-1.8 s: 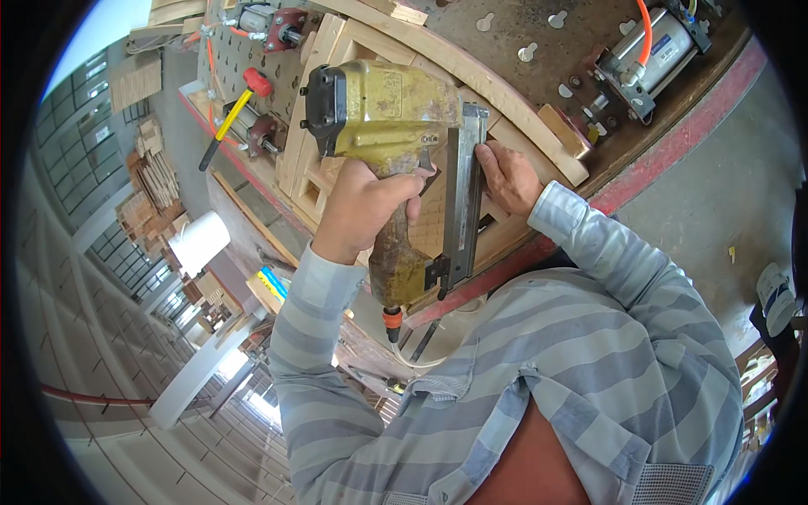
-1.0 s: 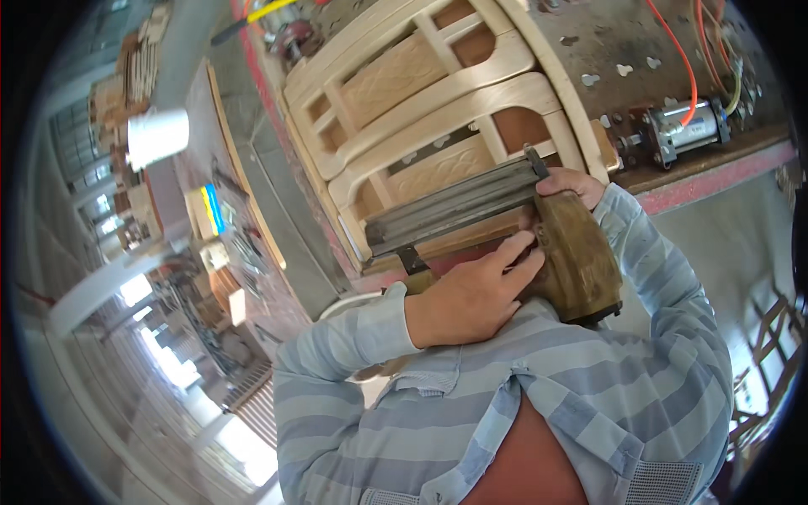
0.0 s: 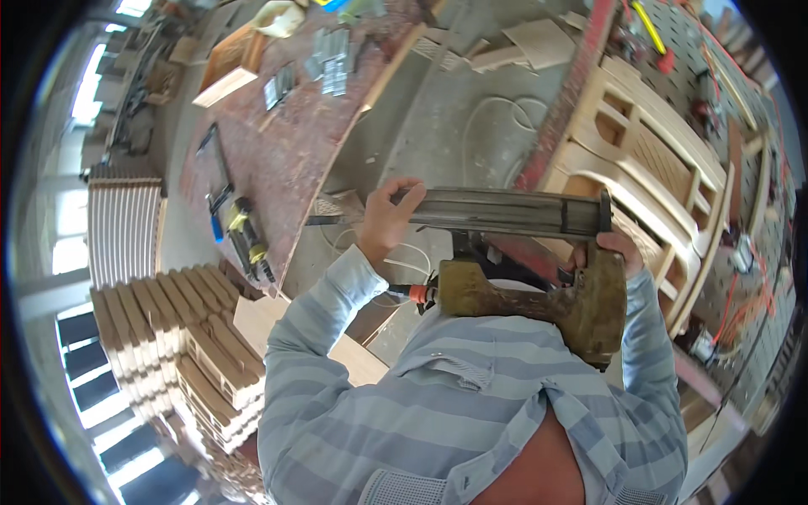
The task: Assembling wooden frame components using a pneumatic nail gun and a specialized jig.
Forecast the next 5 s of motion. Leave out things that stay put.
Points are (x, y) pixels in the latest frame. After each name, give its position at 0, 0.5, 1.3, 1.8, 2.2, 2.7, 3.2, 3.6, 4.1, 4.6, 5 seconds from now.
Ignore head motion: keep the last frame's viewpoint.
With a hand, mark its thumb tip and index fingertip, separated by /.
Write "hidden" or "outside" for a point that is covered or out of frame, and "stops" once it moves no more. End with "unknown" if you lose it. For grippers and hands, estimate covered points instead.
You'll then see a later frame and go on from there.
yellow pneumatic nail gun: (555, 280) (513, 242) (463, 212) (487, 282) (530, 362) (558, 373) (596, 338) (628, 332) (680, 277) (689, 283) (682, 286)
silver strip of nails: hidden hidden (313, 75) (561, 201) (589, 272) (605, 329) hidden hidden hidden hidden hidden
left hand: (413, 189)/(416, 185) (329, 103)/(320, 106) (317, 70)/(321, 65) (517, 205)/(519, 192) (564, 290)/(567, 291) (564, 195)/(561, 176) (614, 205)/(603, 215) (634, 352)/(666, 326) (677, 288)/(676, 276) (685, 293)/(678, 288) (674, 298)/(682, 286)
right hand: (602, 239)/(577, 234) (574, 214)/(550, 207) (524, 176)/(502, 171) (555, 247)/(535, 239) (587, 347)/(571, 343) (609, 362)/(593, 361) (642, 320)/(626, 326) (658, 305)/(649, 310) (654, 284)/(644, 282) (640, 271)/(632, 261) (641, 263)/(634, 253)

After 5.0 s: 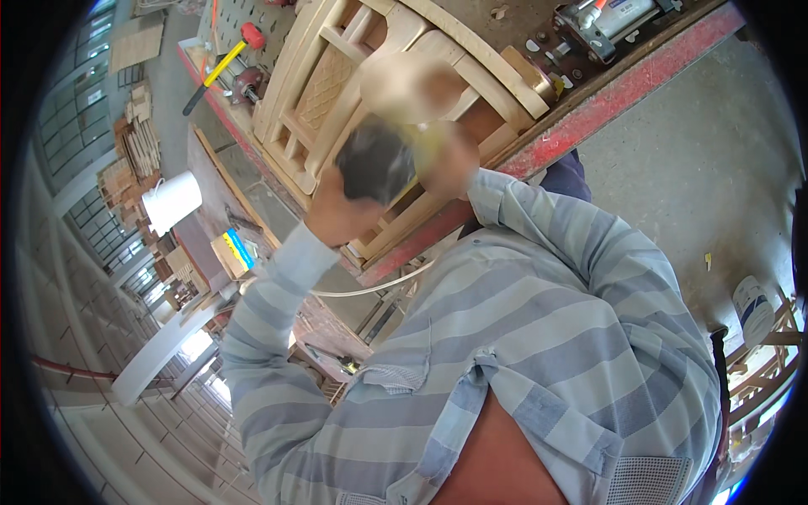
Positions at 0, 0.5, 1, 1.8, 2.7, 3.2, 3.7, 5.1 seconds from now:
yellow pneumatic nail gun: (376, 177) (386, 178) (353, 155) (384, 165) (476, 122) (486, 118) (435, 126) (375, 86)
left hand: (388, 197)/(384, 166) (386, 205)/(375, 167) (365, 183)/(359, 154) (387, 188)/(380, 200) (469, 159)/(460, 152) (475, 153)/(469, 145) (425, 171)/(415, 165) (386, 94)/(393, 92)
right hand: (419, 147)/(408, 153) (403, 130)/(407, 129) (442, 114)/(431, 117) (475, 131)/(463, 142) (528, 108)/(513, 98) (520, 109)/(504, 91) (521, 114)/(511, 111) (438, 98)/(433, 114)

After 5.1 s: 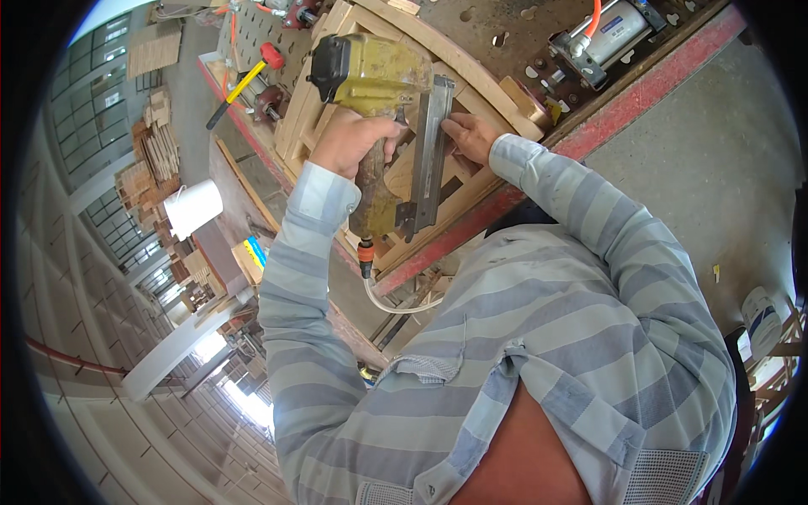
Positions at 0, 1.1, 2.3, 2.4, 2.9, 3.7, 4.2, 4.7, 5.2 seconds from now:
yellow pneumatic nail gun: (385, 120) (410, 185) (475, 255) (473, 263) (486, 273) (440, 312) (357, 291) (360, 273) (354, 279)
left hand: (395, 128)/(402, 125) (424, 188)/(429, 185) (485, 261)/(484, 241) (489, 269)/(483, 247) (514, 273)/(494, 257) (459, 318)/(442, 306) (366, 294)/(367, 286) (367, 289)/(369, 282) (359, 282)/(361, 274)
right hand: (445, 125)/(441, 138) (489, 158)/(504, 166) outside outside unknown

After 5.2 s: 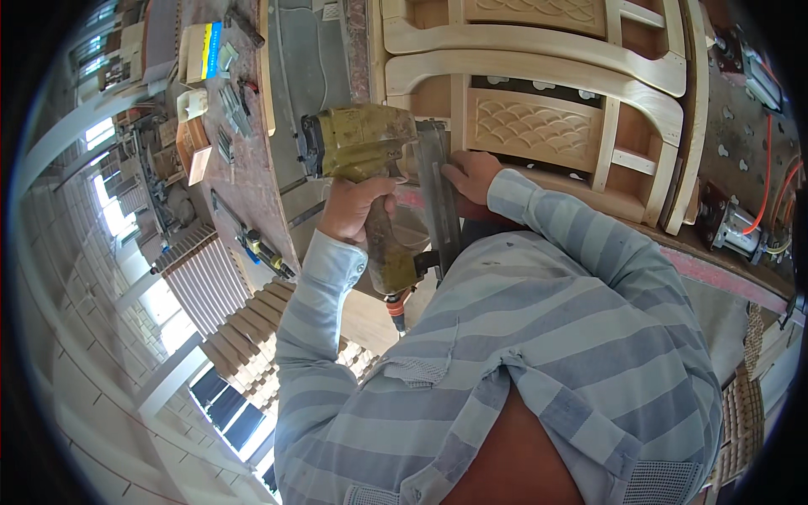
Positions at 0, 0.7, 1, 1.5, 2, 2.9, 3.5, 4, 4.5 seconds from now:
yellow pneumatic nail gun: (383, 177) (397, 141) (388, 125) (390, 134) (353, 163) (334, 213) stops
carved wooden frame panel: (533, 10) (533, 10) (533, 10) (533, 10) (533, 10) (533, 10) outside outside outside
left hand: (389, 187)/(397, 176) (395, 176)/(398, 152) (380, 143)/(391, 118) (365, 149)/(380, 120) (355, 197)/(355, 170) (352, 229)/(339, 202) (354, 234)/(343, 208) (347, 234)/(335, 206) (347, 228)/(340, 205)
right hand: (448, 171)/(455, 173) (450, 130)/(441, 141) (452, 107)/(441, 118) (458, 109)/(448, 120) (442, 156)/(436, 159) (538, 60)/(534, 38) outside outside (504, 53)/(514, 66)

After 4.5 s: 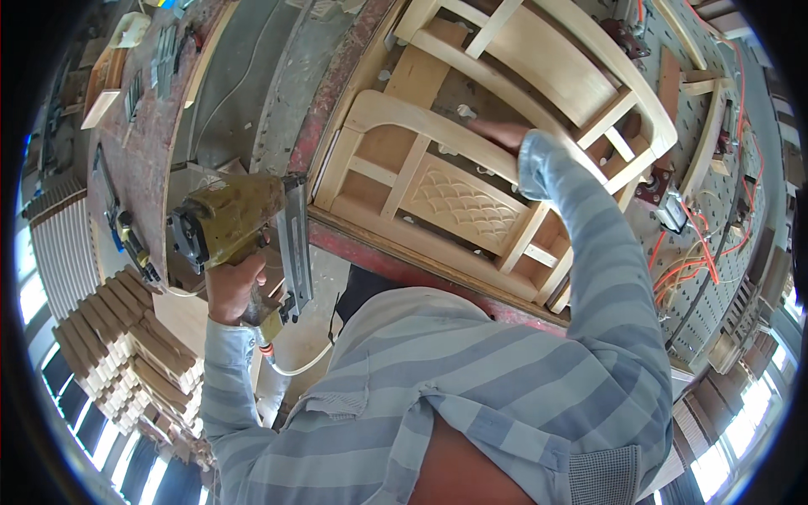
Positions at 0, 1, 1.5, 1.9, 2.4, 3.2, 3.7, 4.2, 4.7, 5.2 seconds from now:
yellow pneumatic nail gun: (250, 240) (190, 268) (183, 277) (169, 263) (180, 279) (213, 284) (212, 304) (210, 296) (211, 293) (201, 281)
carved wooden frame panel: (463, 206) (391, 250) (373, 264) (373, 264) (389, 240) (386, 240) (391, 237) (383, 244) (401, 237) (400, 238)
left hand: (258, 259)/(255, 229) (202, 285)/(206, 285) (185, 294)/(189, 284) (179, 285)/(179, 272) (189, 303)/(186, 278) (205, 310)/(213, 286) (216, 315)/(212, 292) (208, 305)/(206, 285) (211, 300)/(207, 279) (200, 290)/(201, 270)
right hand: (473, 133)/(468, 143) (383, 301)/(394, 283) (398, 292)/(412, 277) (435, 211)/(458, 189) (412, 183)/(427, 166) (418, 180)/(429, 163) (425, 182)/(441, 161) (426, 193)/(444, 172) (430, 183)/(448, 160) (419, 176)/(433, 155)

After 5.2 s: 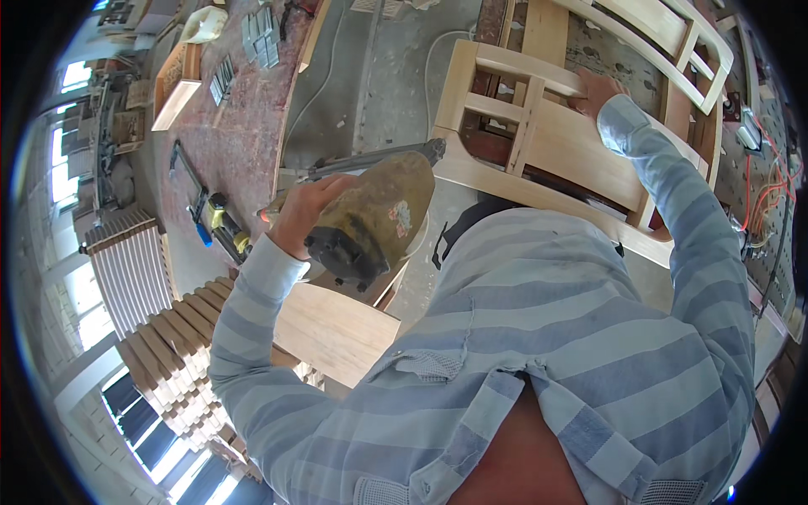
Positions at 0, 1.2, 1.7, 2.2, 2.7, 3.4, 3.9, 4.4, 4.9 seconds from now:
yellow pneumatic nail gun: (366, 205) (385, 207) (377, 125) (430, 74) (387, 41) (456, 95) (450, 123) (451, 135) (491, 110)
carved wooden frame panel: (581, 151) (578, 153) (579, 155) (576, 158) (563, 161) (566, 156) stops
left hand: (359, 220)/(370, 185) (378, 229)/(381, 194) (369, 171)/(374, 135) (411, 105)/(411, 86) (402, 55)/(401, 56) (454, 127)/(459, 116) (449, 159)/(451, 154) (434, 178)/(422, 180) (476, 132)/(499, 98)
right hand: (577, 102)/(582, 84) (572, 99)/(576, 83) (569, 96)/(571, 84) (571, 104)/(575, 91) (674, 192)/(678, 194) (675, 190)/(670, 194) stops

